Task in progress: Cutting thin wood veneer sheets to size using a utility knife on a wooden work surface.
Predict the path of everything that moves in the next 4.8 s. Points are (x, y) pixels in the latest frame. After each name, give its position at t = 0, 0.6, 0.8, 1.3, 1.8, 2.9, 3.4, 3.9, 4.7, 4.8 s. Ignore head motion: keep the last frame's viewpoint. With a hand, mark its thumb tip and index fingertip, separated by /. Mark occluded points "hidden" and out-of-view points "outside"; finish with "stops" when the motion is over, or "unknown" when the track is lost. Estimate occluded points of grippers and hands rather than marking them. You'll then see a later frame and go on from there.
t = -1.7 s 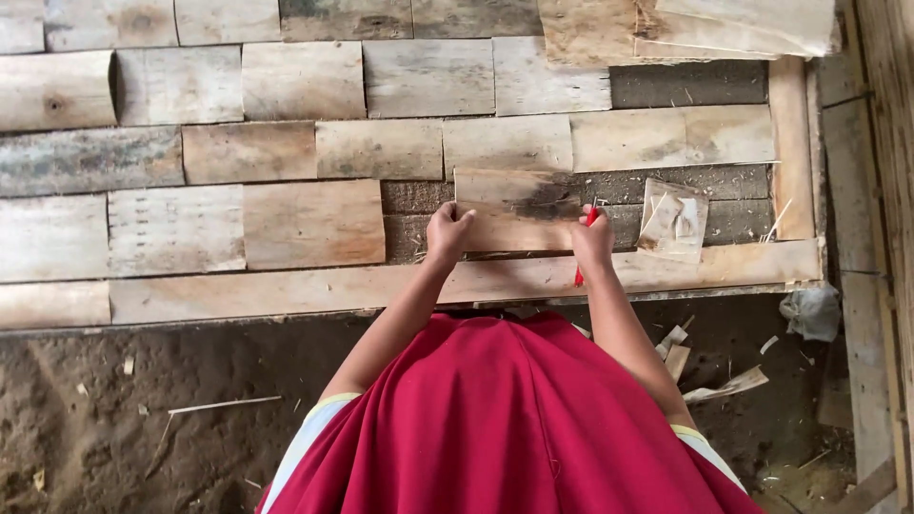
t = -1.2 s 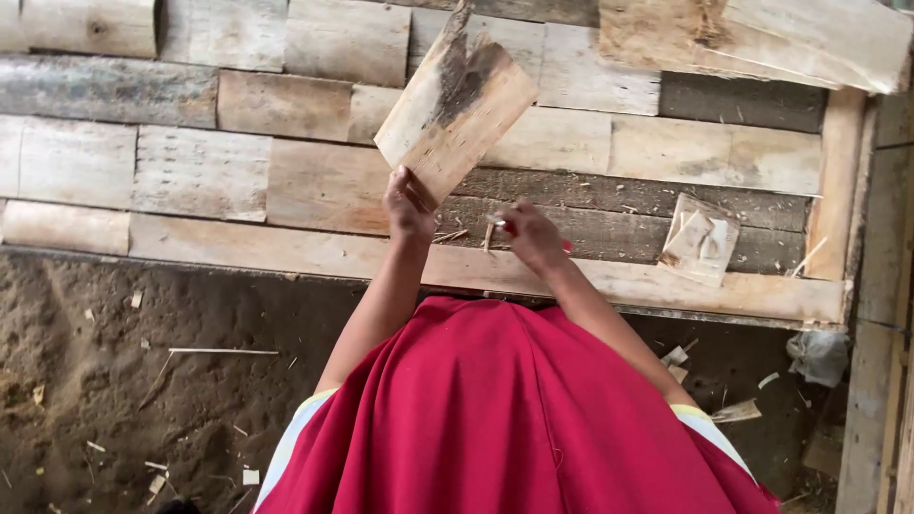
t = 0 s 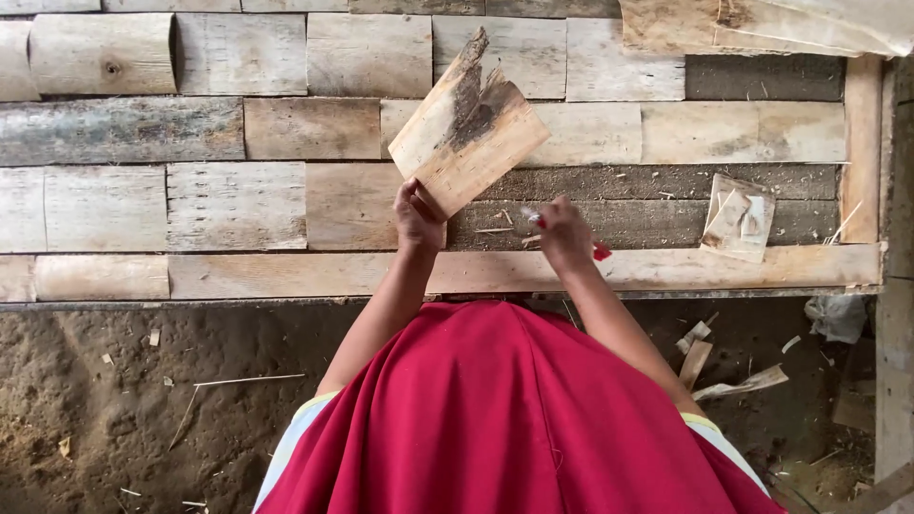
veneer sheet with dark knot: (467, 131) (477, 122) (484, 118) (476, 117) (489, 118) (485, 123) (482, 125) (486, 128) (508, 197) (508, 199)
red utility knife: (566, 234) (593, 233) (542, 241) (531, 241) (540, 249) (592, 241) (544, 244) (600, 240) (596, 228) (590, 226)
left hand: (410, 180)/(422, 177) (420, 175)/(430, 171) (425, 173)/(435, 169) (418, 172)/(431, 169) (426, 170)/(438, 166) (425, 170)/(436, 171) (420, 173)/(432, 173) (422, 167)/(431, 168) (452, 189)/(450, 188) (448, 196)/(439, 181)
right hand: (537, 223)/(535, 219) (561, 225)/(554, 218) (508, 248)/(501, 239) (506, 240)/(482, 230) (516, 248)/(507, 243) (573, 234)/(554, 204) (510, 239)/(507, 240) (563, 220)/(574, 214) (572, 204)/(581, 191) (569, 205)/(575, 195)

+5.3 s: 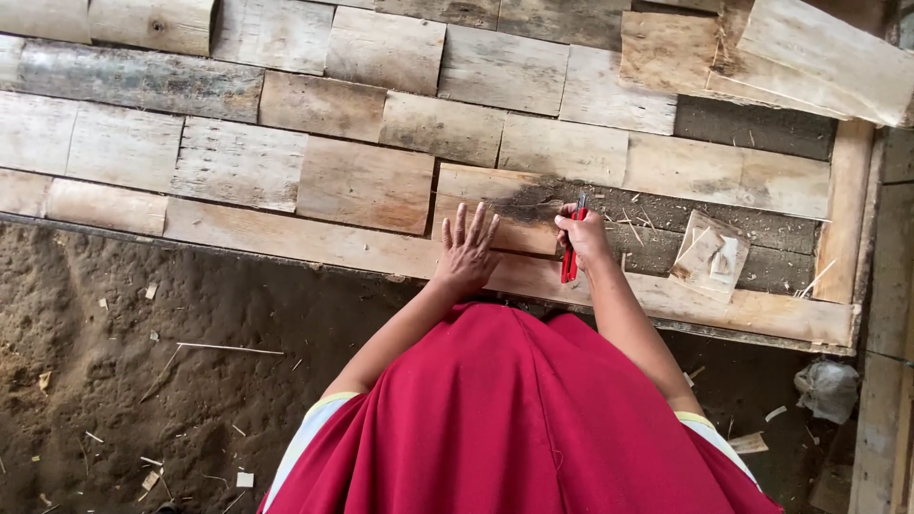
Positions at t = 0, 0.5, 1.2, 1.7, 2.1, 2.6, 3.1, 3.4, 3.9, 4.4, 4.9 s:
veneer sheet with dark knot: (497, 208) (493, 208) (492, 211) (494, 212) (486, 223) (483, 232) (483, 231) (483, 231) (485, 227) (486, 212) (494, 201)
red utility knife: (574, 238) (569, 239) (569, 244) (573, 244) (567, 228) (548, 212) (537, 210) (537, 212) (567, 217) (562, 241) (566, 247)
left hand: (502, 255)/(496, 217) (498, 261)/(495, 223) (496, 259)/(497, 227) (496, 256)/(497, 225) (501, 240)/(496, 204) (498, 226)/(491, 193) (497, 228)/(492, 195) (497, 229)/(492, 197) (504, 236)/(501, 198) (514, 251)/(516, 213) (510, 250)/(511, 215)
right hand: (557, 217)/(563, 210) (551, 218)/(557, 211) (551, 225)/(554, 220) (559, 227)/(567, 216) (555, 210)/(563, 207) (519, 196)/(520, 188) (508, 194)/(510, 183) (511, 194)/(516, 186) (555, 206)/(564, 198) (549, 221)/(561, 217) (547, 236)/(556, 231)

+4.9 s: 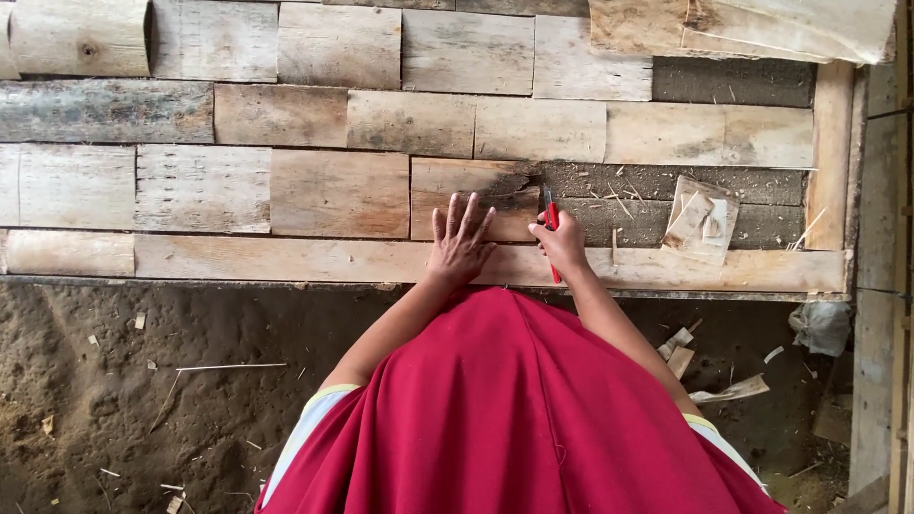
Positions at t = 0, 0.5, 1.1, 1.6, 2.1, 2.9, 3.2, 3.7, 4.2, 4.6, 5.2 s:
veneer sheet with dark knot: (474, 200) (474, 200) (467, 202) (466, 203) (462, 208) (427, 210) (427, 210) (439, 208) (450, 212) (454, 217) (455, 219)
red utility knife: (553, 236) (550, 232) (553, 231) (544, 239) (583, 227) (673, 254) (671, 242) (581, 220) (532, 227) (523, 224) (523, 234)
left hand: (496, 246)/(494, 210) (497, 247)/(495, 211) (500, 231)/(499, 196) (502, 232)/(503, 193) (499, 237)/(508, 195) (601, 265)/(616, 238) (602, 263)/(614, 234) (498, 225)/(505, 185) (504, 227)/(496, 187) (510, 229)/(506, 190) (512, 223)/(510, 191)
right hand: (533, 227)/(541, 221) (531, 226)/(541, 218) (540, 226)/(549, 216) (528, 229)/(542, 224) (573, 227)/(584, 218) (661, 253)/(675, 250) (659, 242)/(672, 240) (573, 203)/(575, 210) (517, 213)/(535, 216) (508, 213)/(528, 214) (508, 221)/(527, 219)

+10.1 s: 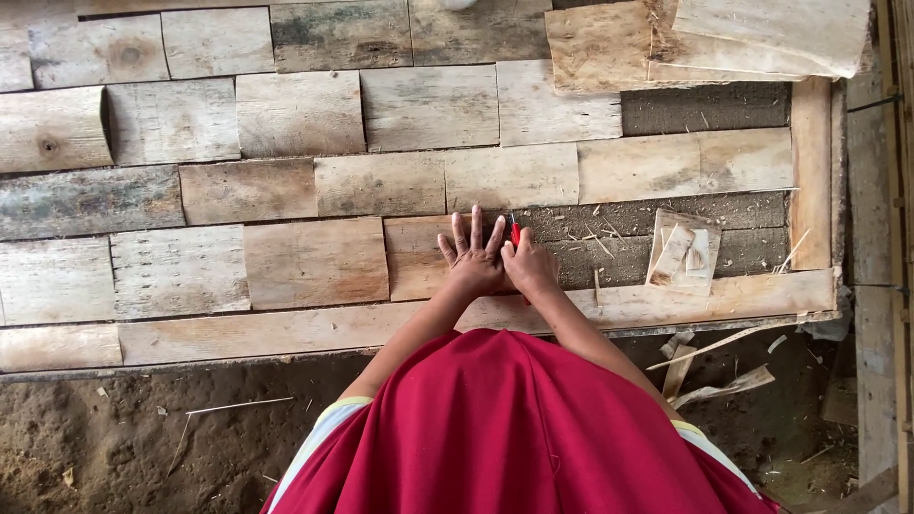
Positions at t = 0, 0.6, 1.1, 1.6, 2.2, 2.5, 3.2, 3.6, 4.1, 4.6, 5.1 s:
red utility knife: (520, 253) (522, 259) (523, 258) (559, 238) (579, 196) (579, 196) (593, 205) (584, 243) (576, 241) (578, 240) (580, 234)
left hand: (506, 252)/(502, 219) (501, 260)/(500, 222) (501, 255)/(498, 218) (505, 260)/(497, 219) (500, 231)/(489, 198) (502, 232)/(489, 198) (506, 232)/(490, 198) (540, 255)/(546, 219) (543, 257)/(545, 221) (544, 259)/(546, 224) (524, 243)/(525, 204)
right hand: (504, 245)/(520, 245) (505, 242)/(524, 240) (503, 245)/(522, 243) (542, 230)/(554, 229) (559, 204)/(579, 191) (559, 204)/(577, 190) (574, 200)/(586, 195) (574, 236)/(584, 233) stops

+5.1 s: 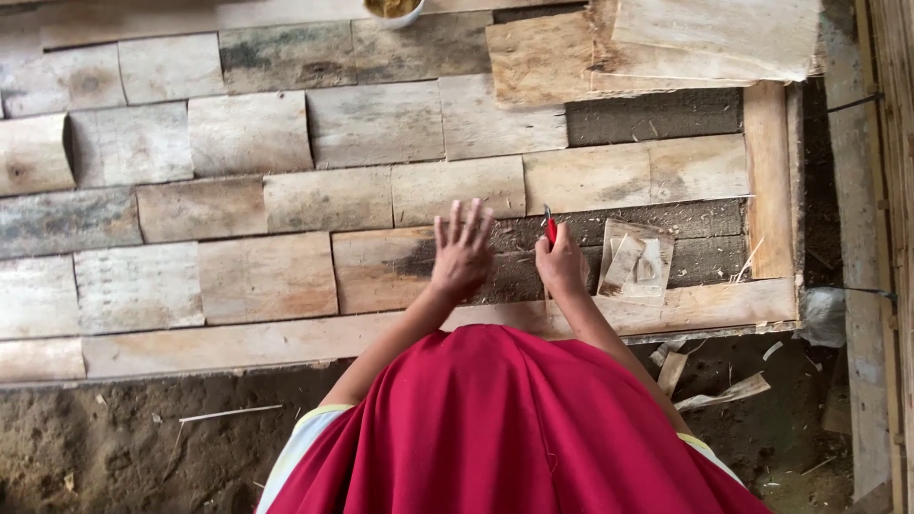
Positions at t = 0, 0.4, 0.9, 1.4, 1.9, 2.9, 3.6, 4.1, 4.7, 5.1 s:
veneer sheet with dark knot: (400, 268) (399, 250) (402, 245) (408, 241) (408, 242) (414, 247) (414, 247) stops
red utility knife: (551, 240) (499, 224) (497, 197) (499, 254) (489, 252) (490, 258) (499, 270) (491, 254) stops
left hand: (493, 250)/(492, 211) (441, 249)/(430, 215) (453, 256)/(446, 221) (460, 255)/(464, 225) (461, 254)/(465, 225) (463, 265)/(477, 234) (466, 264)/(475, 231) (465, 261)/(474, 230) (464, 264)/(475, 229) (472, 262)/(473, 226)
right hand: (540, 238)/(551, 235) (487, 227)/(501, 214) (485, 198)/(497, 197) (486, 236)/(496, 238) (477, 243)/(494, 235) (483, 255)/(495, 249) (486, 263)/(501, 260) (481, 250)/(494, 244) (488, 261)/(501, 258) (485, 255)/(498, 252)

